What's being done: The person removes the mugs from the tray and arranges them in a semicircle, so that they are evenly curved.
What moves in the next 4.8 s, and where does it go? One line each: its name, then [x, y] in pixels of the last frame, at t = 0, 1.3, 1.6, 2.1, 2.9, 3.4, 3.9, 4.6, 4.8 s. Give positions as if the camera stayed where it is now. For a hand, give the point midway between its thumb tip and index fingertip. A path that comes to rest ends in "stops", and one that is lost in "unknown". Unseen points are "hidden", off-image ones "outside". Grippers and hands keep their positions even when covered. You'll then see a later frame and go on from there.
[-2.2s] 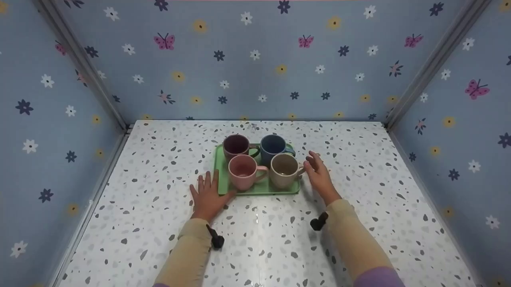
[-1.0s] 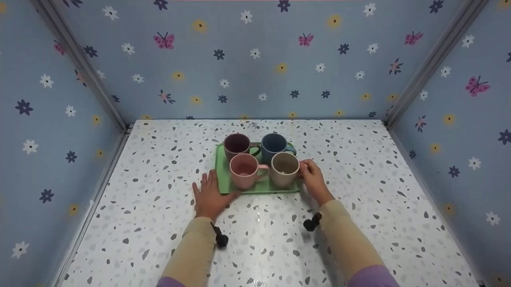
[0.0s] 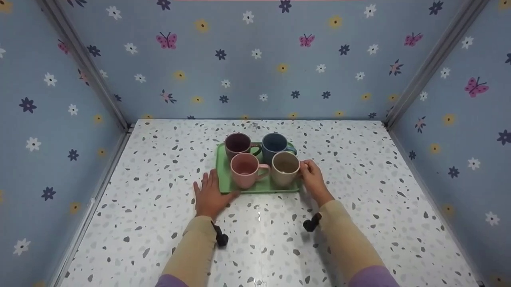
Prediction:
beige mug: [285, 169] [301, 158] [309, 158] [319, 162] [321, 162] [320, 158] stops
right hand: [294, 161] [311, 150] [319, 150] [329, 154] [330, 154] [330, 150] [330, 149] [332, 134] [330, 130]

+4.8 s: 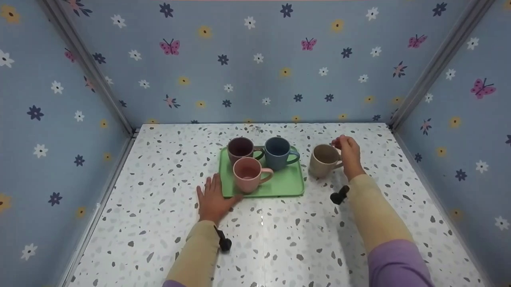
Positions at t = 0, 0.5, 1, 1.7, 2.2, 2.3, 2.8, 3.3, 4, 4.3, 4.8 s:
right hand: [333, 133] [320, 127] [304, 128] [289, 139] [286, 147] [286, 147] [285, 148] [286, 150] [288, 154] [289, 156] [292, 158]

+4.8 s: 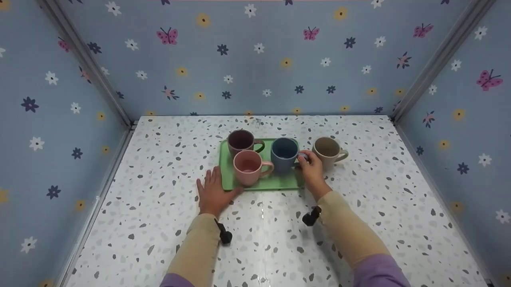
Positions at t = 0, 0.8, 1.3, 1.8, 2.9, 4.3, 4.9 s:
blue mug: [284, 154] [291, 158] [298, 164] [307, 170] [327, 176] [343, 173] [347, 170]
right hand: [292, 151] [300, 154] [308, 160] [316, 165] [336, 170] [351, 167] [356, 163]

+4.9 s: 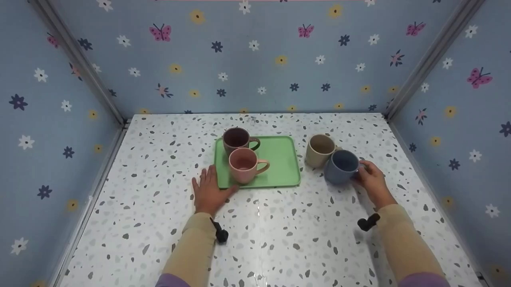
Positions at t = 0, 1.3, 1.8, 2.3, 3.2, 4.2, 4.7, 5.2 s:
right hand: [350, 160] [354, 157] [354, 156] [361, 146] [338, 128] [296, 134] [281, 143] [267, 150]

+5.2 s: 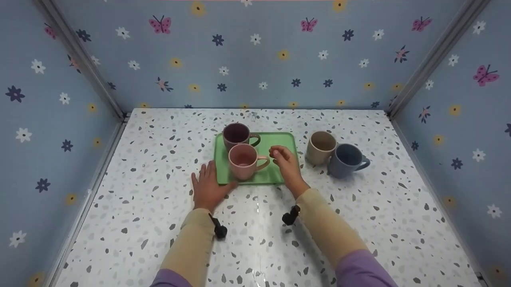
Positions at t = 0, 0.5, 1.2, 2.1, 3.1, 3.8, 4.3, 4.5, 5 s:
pink mug: [244, 161] [243, 161] [244, 161] [255, 163] [284, 170] [301, 172] [312, 174] [316, 174] [322, 177]
right hand: [267, 146] [254, 151] [252, 153] [265, 155] [293, 161] [311, 164] [321, 167] [324, 167] [331, 170]

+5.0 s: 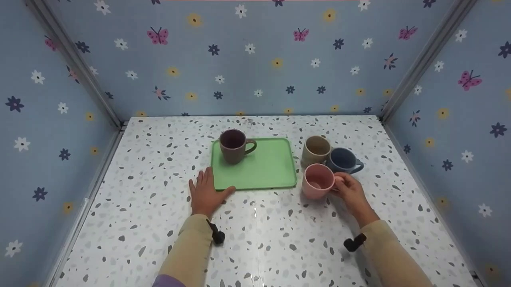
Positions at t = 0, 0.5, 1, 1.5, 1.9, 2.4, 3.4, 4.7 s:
pink mug: [318, 181] [326, 183] [334, 185] [339, 186] [345, 187] [349, 188] [346, 187] [341, 188]
right hand: [326, 173] [334, 175] [342, 176] [347, 177] [353, 178] [356, 177] [355, 178] [337, 130]

